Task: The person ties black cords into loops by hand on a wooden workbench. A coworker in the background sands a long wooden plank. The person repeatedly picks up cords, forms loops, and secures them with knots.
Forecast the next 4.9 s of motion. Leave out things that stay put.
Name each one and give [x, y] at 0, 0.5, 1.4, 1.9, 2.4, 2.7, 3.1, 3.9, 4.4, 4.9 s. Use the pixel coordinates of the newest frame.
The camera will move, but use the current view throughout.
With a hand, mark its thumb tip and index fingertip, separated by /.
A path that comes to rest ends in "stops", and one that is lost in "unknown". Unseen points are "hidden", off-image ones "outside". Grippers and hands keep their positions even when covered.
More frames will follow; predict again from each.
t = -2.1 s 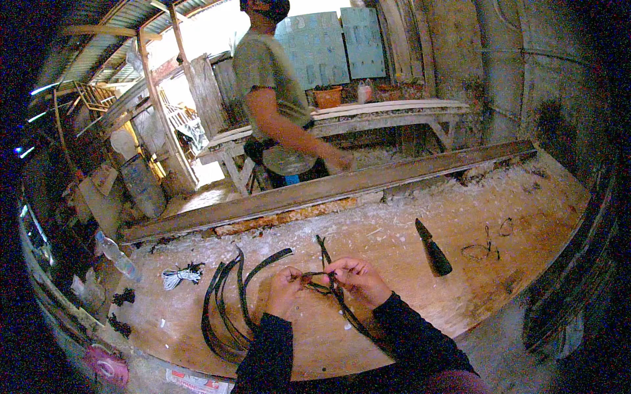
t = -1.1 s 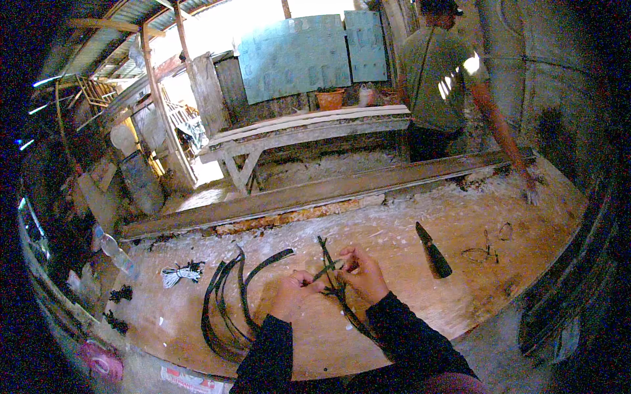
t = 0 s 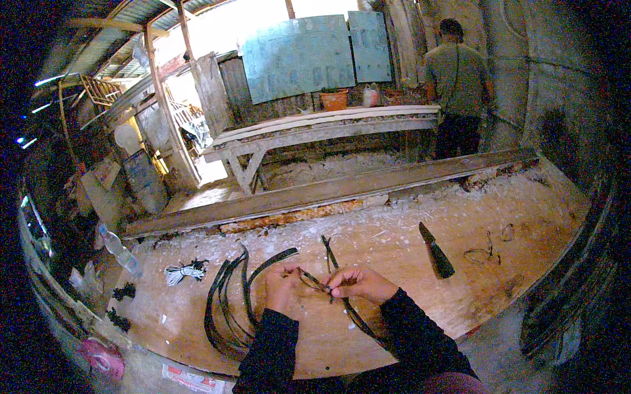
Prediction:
thin black cord loop: [314, 282] [340, 287] [312, 282] [331, 274] [332, 273] [314, 278] [314, 283] [343, 287] [320, 273] [317, 283]
left hand: [298, 269]/[299, 268] [336, 301]/[333, 298] [295, 269]/[295, 267] [324, 286]/[320, 283] [327, 286]/[321, 288] [295, 268]/[295, 271] [302, 273]/[301, 272] [347, 301]/[339, 300] [304, 271]/[299, 274] [303, 273]/[299, 274]
right hand: [334, 295]/[330, 292] [354, 258]/[354, 253] [331, 293]/[327, 293] [344, 268]/[351, 266] [356, 255]/[357, 250] [336, 281]/[335, 279] [333, 293]/[330, 290] [354, 255]/[355, 248] [344, 270]/[347, 270] [334, 294]/[332, 292]

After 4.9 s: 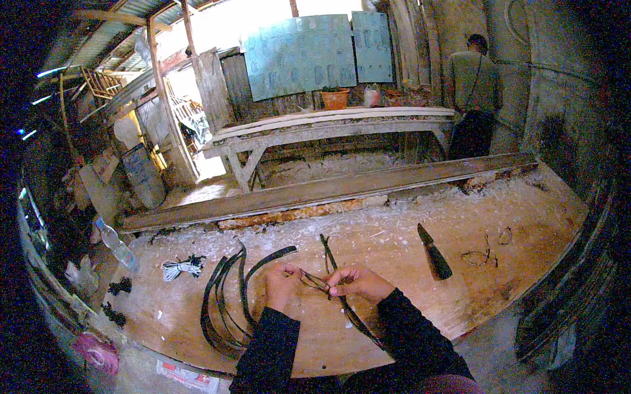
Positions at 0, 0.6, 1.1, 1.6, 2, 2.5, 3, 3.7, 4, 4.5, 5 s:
thin black cord loop: [314, 282] [339, 287] [333, 272] [310, 281] [323, 273] [341, 284] [316, 270] [303, 284] [310, 282] [337, 290] [344, 289]
left hand: [301, 272]/[297, 272] [338, 298]/[332, 300] [322, 281]/[318, 285] [294, 268]/[293, 268] [315, 281]/[313, 280] [341, 303]/[333, 302] [301, 267]/[297, 271] [292, 267]/[292, 267] [305, 271]/[305, 270] [340, 304]/[339, 303] [346, 304]/[342, 304]
right hand: [332, 292]/[330, 291] [357, 260]/[359, 259] [350, 259]/[353, 254] [331, 294]/[328, 293] [340, 276]/[347, 273] [352, 254]/[351, 250] [343, 265]/[349, 262] [321, 313]/[317, 307] [324, 304]/[326, 300] [351, 266]/[355, 264] [355, 256]/[358, 252]

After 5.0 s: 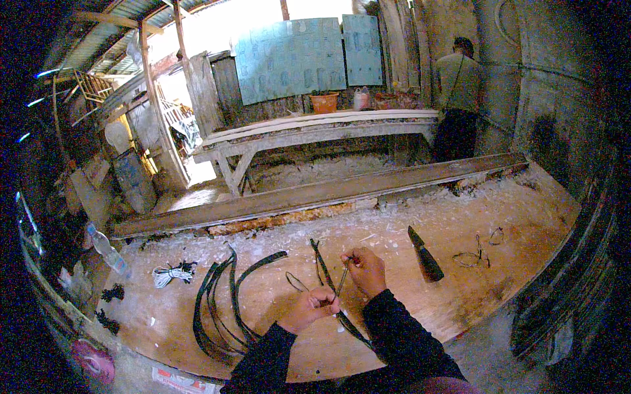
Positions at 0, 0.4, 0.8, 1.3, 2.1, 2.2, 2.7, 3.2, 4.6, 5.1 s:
thin black cord loop: [335, 294] [318, 276] [287, 283] [268, 292] [305, 297] [306, 297] [282, 309] stops
flat black cord strip: [336, 305] [336, 305] [336, 305] [336, 305] [336, 305] [336, 305] [331, 306] [321, 306] [300, 252] [316, 254]
left hand: [338, 308]/[334, 309] [311, 280]/[310, 280] [285, 269]/[286, 273] [283, 268]/[285, 270] [281, 267]/[280, 270] [281, 270]/[279, 272] [280, 269]/[278, 265] [314, 289]/[323, 277] [255, 267]/[259, 252] [273, 274]/[275, 269]
right hand: [346, 260]/[348, 256] [345, 262]/[350, 260] [328, 281]/[332, 279] [313, 305]/[320, 302] [309, 304]/[316, 301] [309, 304]/[315, 301] [336, 302]/[349, 296] [339, 312]/[346, 305] [379, 239]/[373, 230] [401, 230]/[400, 218]

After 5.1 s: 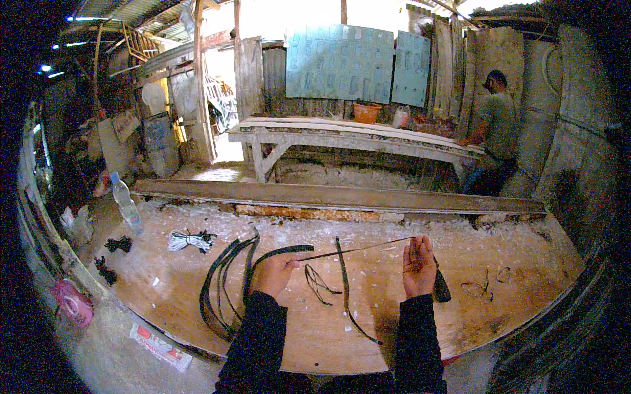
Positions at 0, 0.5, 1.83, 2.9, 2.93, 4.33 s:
flat black cord strip: [353, 249] [337, 279] [331, 275] [330, 275] [330, 275] [325, 270]
left hand: [296, 262]/[297, 258] [320, 268]/[319, 267] [332, 278]/[333, 274] [333, 277]/[336, 277] [333, 278]/[336, 277] [326, 270]/[333, 273]
right hand: [424, 247]/[425, 236] [357, 267]/[353, 262] [340, 278]/[344, 278] [336, 284]/[341, 282] [336, 283]/[341, 282] [338, 286]/[334, 278]

